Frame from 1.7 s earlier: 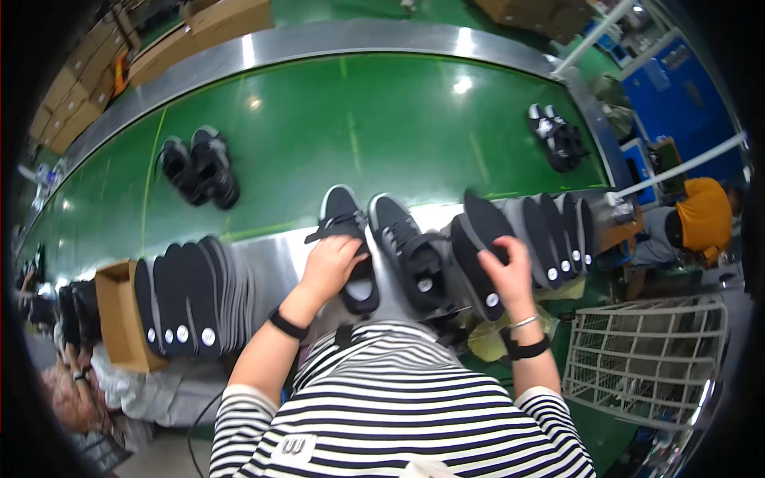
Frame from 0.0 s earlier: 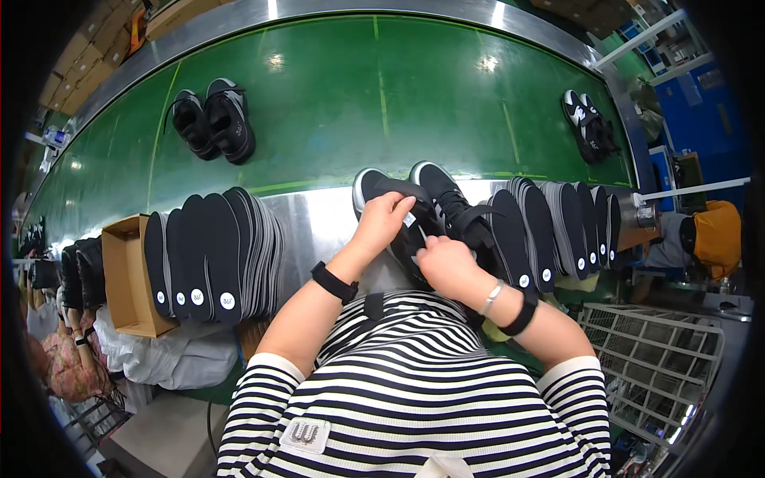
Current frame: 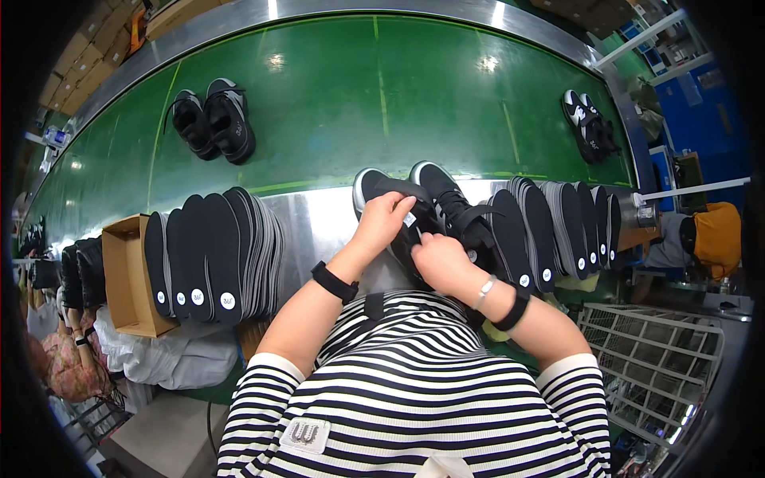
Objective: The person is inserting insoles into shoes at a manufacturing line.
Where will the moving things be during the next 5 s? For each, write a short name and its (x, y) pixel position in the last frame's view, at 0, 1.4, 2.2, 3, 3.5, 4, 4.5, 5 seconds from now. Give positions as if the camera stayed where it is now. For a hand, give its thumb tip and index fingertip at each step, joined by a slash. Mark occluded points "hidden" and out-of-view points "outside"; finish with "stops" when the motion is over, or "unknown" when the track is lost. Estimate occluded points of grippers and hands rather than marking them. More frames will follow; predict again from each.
black and grey sneaker: (391, 221) (392, 226) (400, 222) (391, 216) (390, 198) (309, 113) (284, 106) (284, 106)
black and grey sneaker: (452, 213) (452, 213) (452, 213) (440, 219) (441, 205) (372, 132) (353, 107) (353, 107)
black insole with white sticker: (414, 239) (424, 257) (421, 244) (413, 243) hidden hidden hidden hidden
left hand: (412, 200)/(405, 204) (423, 224)/(421, 219) (406, 204)/(408, 201) (401, 208)/(402, 192) (450, 249)/(437, 202) (355, 135)/(351, 101) (389, 203)/(387, 168) (404, 259)/(387, 213)
right hand: (425, 263)/(425, 258) (438, 271)/(434, 253) (435, 270)/(432, 257) (440, 277)/(446, 268) (433, 276)/(441, 265) (453, 260)/(454, 251) (447, 272)/(441, 262) (558, 170)/(564, 162)

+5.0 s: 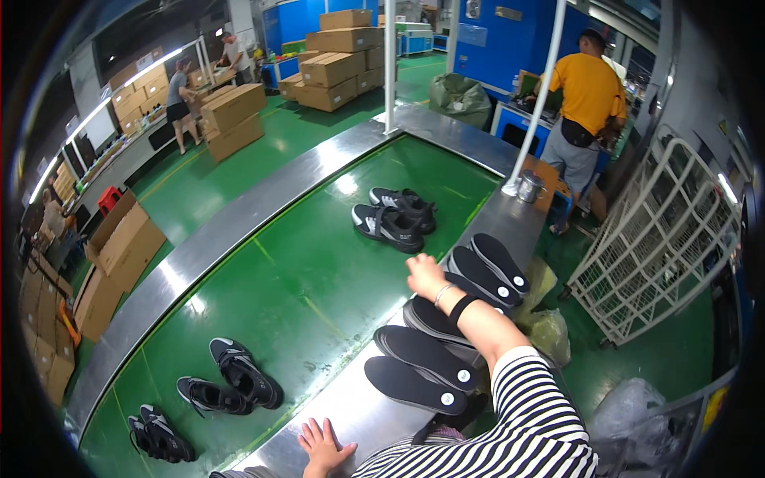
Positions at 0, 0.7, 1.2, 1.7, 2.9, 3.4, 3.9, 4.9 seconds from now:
black and grey strap sneaker: (387, 227) (379, 229) (321, 262) (289, 422) (323, 429) (323, 405) (322, 410) (311, 434)
black and grey strap sneaker: (403, 206) (395, 204) (322, 234) (290, 403) (310, 405) (310, 382) hidden (330, 397)
left hand: (357, 446)/(323, 422) (360, 451)/(326, 425) (359, 439)/(328, 413) outside outside outside outside outside
right hand: (412, 278)/(411, 266) (412, 249)/(410, 234) (350, 257)/(356, 255) (343, 422)/(344, 403) (381, 424)/(377, 408) (378, 405)/(374, 386) (354, 409)/(346, 392) (385, 441)/(387, 428)

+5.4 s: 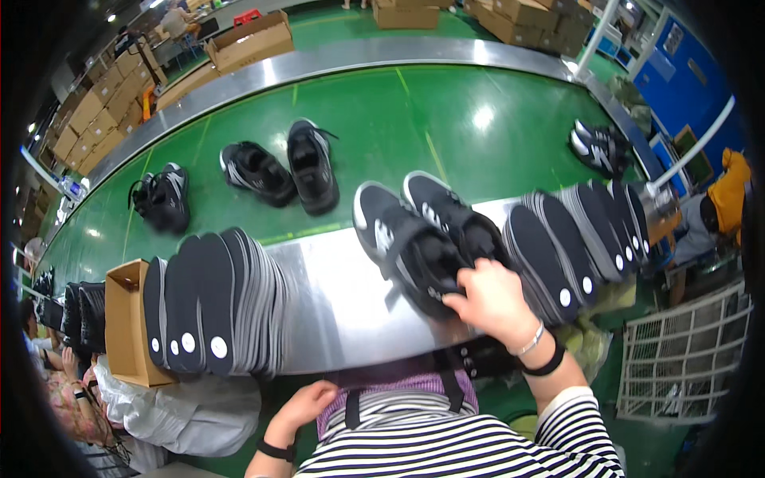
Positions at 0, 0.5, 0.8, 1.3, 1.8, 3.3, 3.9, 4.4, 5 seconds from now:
black and grey strap sneaker: (404, 249) (406, 256) (403, 253) (412, 274) (420, 277) (423, 282) (435, 280) (372, 267) (403, 264)
black insole with white sticker: (538, 257) (538, 257) (533, 249) (475, 268) (451, 269) hidden hidden hidden hidden
left hand: (333, 395)/(334, 393) (418, 268)/(391, 229) (430, 246)/(420, 225) (423, 224)/(419, 239) (440, 228)/(429, 238) (435, 238)/(437, 243) (430, 243)/(430, 235) (450, 313)/(441, 288) (118, 338)/(95, 335)
right hand: (449, 301)/(466, 289) (519, 257)/(532, 247) (521, 267)/(541, 252) (518, 291)/(523, 286) (462, 294)/(471, 292) (467, 336)/(464, 311) (451, 265)/(453, 277) (467, 301)/(468, 299) (438, 336)/(446, 308)

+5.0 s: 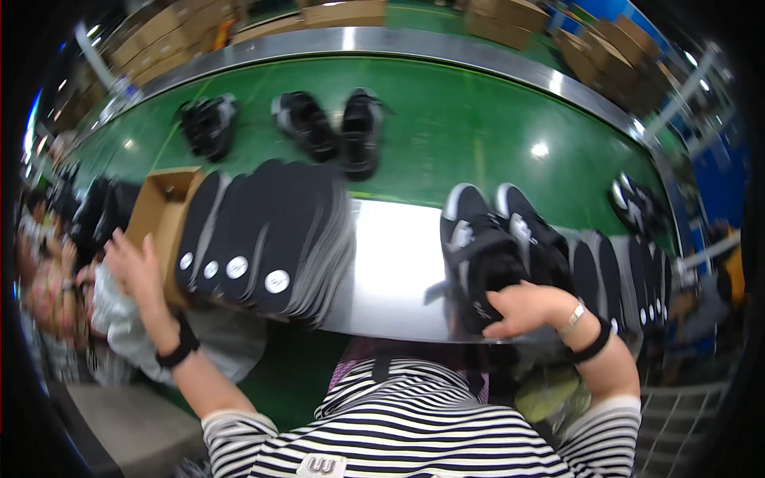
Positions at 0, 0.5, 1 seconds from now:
black and grey strap sneaker: (480, 257) (483, 259) (466, 215)
left hand: (146, 238)/(119, 228) (494, 345)/(494, 313) (487, 301)/(496, 260)
right hand: (489, 334)/(499, 310) (581, 271)/(577, 265) (595, 299)/(614, 288)

